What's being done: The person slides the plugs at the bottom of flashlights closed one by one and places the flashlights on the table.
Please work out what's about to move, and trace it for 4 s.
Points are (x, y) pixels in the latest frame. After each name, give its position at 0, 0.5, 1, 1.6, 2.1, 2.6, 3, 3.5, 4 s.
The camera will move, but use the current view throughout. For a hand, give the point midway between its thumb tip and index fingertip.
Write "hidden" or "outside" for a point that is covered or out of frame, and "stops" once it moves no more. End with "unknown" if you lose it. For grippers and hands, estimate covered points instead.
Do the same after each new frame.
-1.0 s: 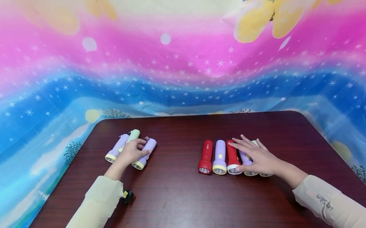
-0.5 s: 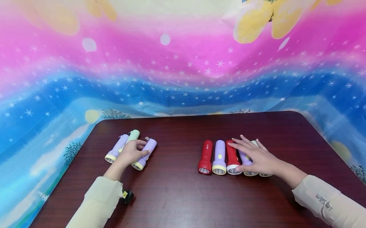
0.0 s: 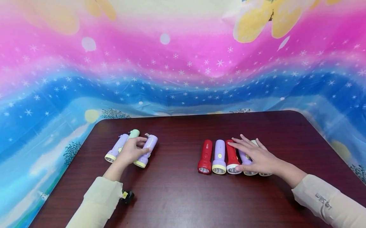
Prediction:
purple flashlight with yellow rim: (146, 151) (150, 148) (153, 146) (159, 144) (165, 143) (171, 141) (177, 141) (184, 139) (189, 138)
left hand: (150, 145) (153, 141) (155, 139) (161, 138) (166, 136) (173, 134) (178, 133) (185, 133) (190, 132)

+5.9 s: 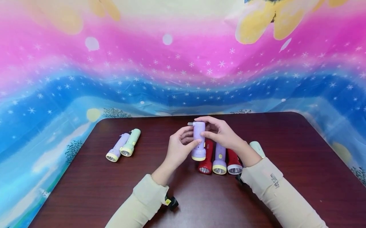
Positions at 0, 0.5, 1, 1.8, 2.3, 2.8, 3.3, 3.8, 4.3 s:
purple flashlight with yellow rim: (199, 141) (200, 141) (200, 141) (200, 142) (200, 141) (199, 140) (199, 137) (198, 138) (188, 137)
left hand: (200, 134) (200, 134) (200, 135) (201, 135) (200, 134) (201, 134) (202, 137) (201, 137) (190, 134)
right hand: (200, 127) (200, 128) (200, 129) (203, 129) (203, 129) (204, 128) (205, 126) (203, 126) (215, 131)

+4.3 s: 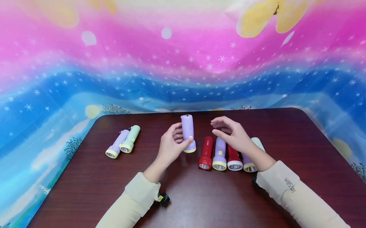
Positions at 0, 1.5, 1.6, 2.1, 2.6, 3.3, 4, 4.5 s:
purple flashlight with yellow rim: (188, 134) (187, 147) (188, 148) (192, 148) (193, 150) stops
left hand: (190, 131) (189, 143) (190, 143) (194, 144) (196, 146) (194, 148) (188, 143) (166, 134)
right hand: (215, 127) (238, 147) (238, 148) (235, 150) unknown

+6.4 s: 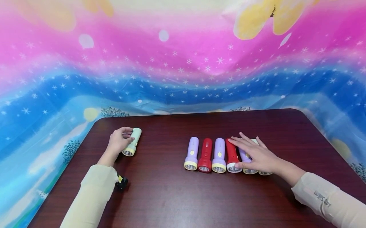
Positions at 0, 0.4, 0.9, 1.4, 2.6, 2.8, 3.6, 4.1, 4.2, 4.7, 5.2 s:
pale green flashlight: (133, 142) (136, 142) (136, 142) (139, 139) (151, 139) (154, 139) (165, 141) (174, 140) (175, 140) (183, 139) (189, 140)
left hand: (134, 134) (138, 136) (139, 137) (140, 133) (153, 134) (155, 134) (168, 135) (176, 134) (178, 134) (184, 133) (190, 134)

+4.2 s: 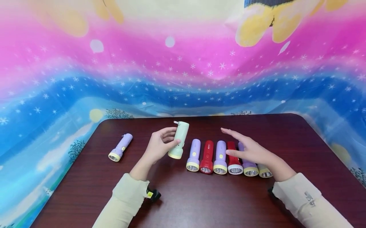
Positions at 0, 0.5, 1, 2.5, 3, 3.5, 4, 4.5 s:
pale green flashlight: (179, 140) (186, 139) (192, 139) (197, 140) (200, 138) stops
left hand: (181, 135) (187, 135) (193, 135) (198, 135) (201, 133) stops
right hand: (226, 141) (214, 134) (205, 129) (199, 128) (202, 127) (203, 127) stops

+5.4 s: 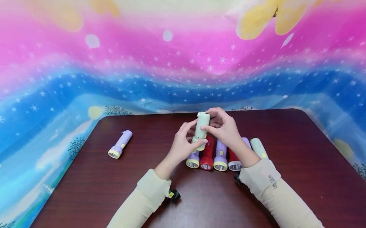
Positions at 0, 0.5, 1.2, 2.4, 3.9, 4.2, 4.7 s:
pale green flashlight: (201, 131) (199, 131) (185, 132) (178, 149) (182, 151) stops
left hand: (205, 129) (202, 129) (187, 130) (180, 146) (182, 148) (178, 144) (156, 135)
right hand: (206, 120) (203, 121) (222, 127) (237, 152) (235, 155) unknown

